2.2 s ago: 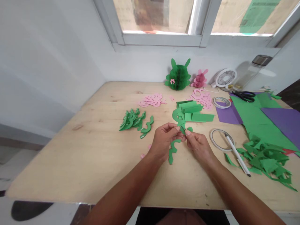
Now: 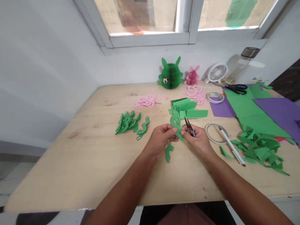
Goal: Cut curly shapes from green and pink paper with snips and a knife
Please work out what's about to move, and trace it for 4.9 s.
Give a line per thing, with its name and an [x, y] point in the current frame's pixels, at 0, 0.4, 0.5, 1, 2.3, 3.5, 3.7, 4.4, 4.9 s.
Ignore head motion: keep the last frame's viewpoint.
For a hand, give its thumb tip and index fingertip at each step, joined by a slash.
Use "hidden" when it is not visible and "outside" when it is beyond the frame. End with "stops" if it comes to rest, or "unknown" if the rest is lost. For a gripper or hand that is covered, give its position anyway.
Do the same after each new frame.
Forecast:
small thread snips: [190, 128] [192, 126] [191, 126] [192, 125] [191, 126] [200, 122] [202, 122] [199, 123] [194, 126]
green curly paper cutout: [177, 126] [173, 123] [175, 124] [177, 122] [179, 132] [180, 127] [181, 126] [177, 124] [172, 122]
left hand: [181, 130]/[175, 133] [177, 126]/[172, 130] [178, 127]/[172, 130] [178, 128]/[176, 132] [176, 128]/[175, 130] [182, 134]/[179, 131] [183, 135]/[181, 133] [178, 126]/[176, 128] [177, 125]/[172, 127]
right hand: [180, 132]/[183, 134] [181, 130]/[184, 133] [181, 128]/[183, 132] [185, 124]/[182, 132] [181, 128]/[182, 133] [189, 123]/[192, 126] [190, 122]/[195, 124] [187, 124]/[193, 127] [182, 128]/[187, 131]

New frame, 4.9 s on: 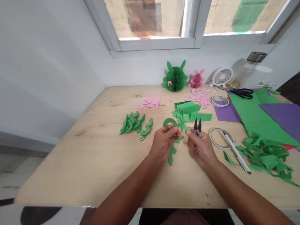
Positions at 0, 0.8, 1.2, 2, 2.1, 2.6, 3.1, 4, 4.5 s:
small thread snips: [197, 129] [189, 135] [185, 136] [185, 138] [185, 138] [185, 137] [185, 137] [185, 137] [188, 134]
right hand: [186, 131]/[191, 134] [188, 127]/[187, 143] [185, 129]/[190, 148] [184, 129]/[189, 148] [184, 129]/[189, 148] [183, 129]/[186, 147] [183, 129]/[188, 148] [183, 130]/[189, 148] [187, 127]/[188, 142]

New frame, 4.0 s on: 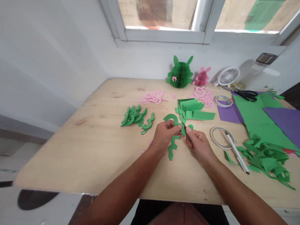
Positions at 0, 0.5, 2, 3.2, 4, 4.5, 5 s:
right hand: [187, 126]/[190, 145] [191, 124]/[190, 140] [184, 129]/[184, 140] [185, 128]/[187, 142] [185, 128]/[182, 142] stops

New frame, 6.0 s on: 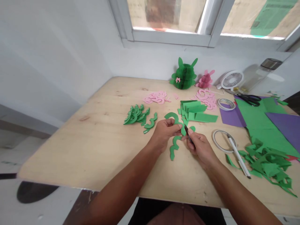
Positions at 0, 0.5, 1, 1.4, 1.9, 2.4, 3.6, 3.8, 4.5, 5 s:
small thread snips: [189, 134] [190, 135] [190, 135] [190, 135] [190, 135] [190, 135] [198, 129] [198, 131] [205, 127] [214, 126]
green curly paper cutout: [177, 121] [177, 121] [177, 121] [177, 121] [177, 121] [177, 121] [186, 128] [187, 128] [193, 127] [196, 129]
left hand: [185, 126]/[174, 127] [186, 125]/[177, 127] [186, 125]/[178, 128] [186, 125]/[179, 128] [186, 126]/[179, 128] [186, 125]/[179, 128] [191, 136]/[185, 139] [191, 136]/[186, 138] [195, 143]/[189, 145] [194, 139]/[189, 142]
right hand: [188, 129]/[184, 141] [187, 128]/[184, 141] [188, 128]/[184, 141] [189, 128]/[185, 141] [188, 128]/[184, 141] [189, 128]/[183, 140] [188, 130]/[190, 135] [189, 130]/[190, 135] [194, 127]/[196, 131] [205, 124]/[205, 129]

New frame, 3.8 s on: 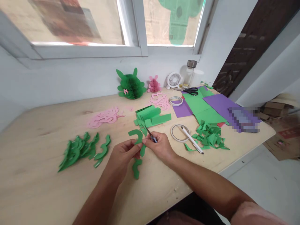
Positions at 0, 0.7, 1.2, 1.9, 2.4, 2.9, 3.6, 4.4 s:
small thread snips: [152, 136] [156, 130] [162, 126] [154, 132] [155, 132] [157, 130] [155, 133] [153, 134]
green curly paper cutout: [139, 139] [145, 136] [148, 136] [141, 141] [144, 143] [143, 138] [141, 137] [137, 135]
left hand: [145, 146]/[142, 150] [150, 151]/[147, 155] [148, 147]/[146, 152] [138, 140]/[140, 143] [143, 146]/[143, 151] [139, 142]/[141, 145] [134, 140]/[140, 136] [136, 139]/[135, 140]
right hand: [142, 140]/[146, 144] [145, 136]/[151, 137] [151, 129]/[158, 132] [143, 140]/[154, 140] [143, 137]/[151, 137] [149, 131]/[151, 136] [145, 138]/[155, 142] [141, 141]/[149, 141]

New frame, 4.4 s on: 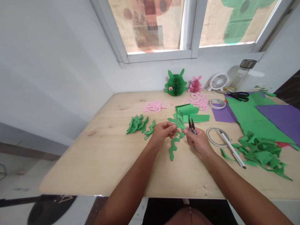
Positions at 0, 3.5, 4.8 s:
green curly paper cutout: [178, 124] [156, 135] [156, 135]
pink curly paper cutout: hidden [152, 149] [141, 153]
left hand: [178, 126]/[176, 128] [149, 157]/[147, 157] [167, 147]/[169, 142]

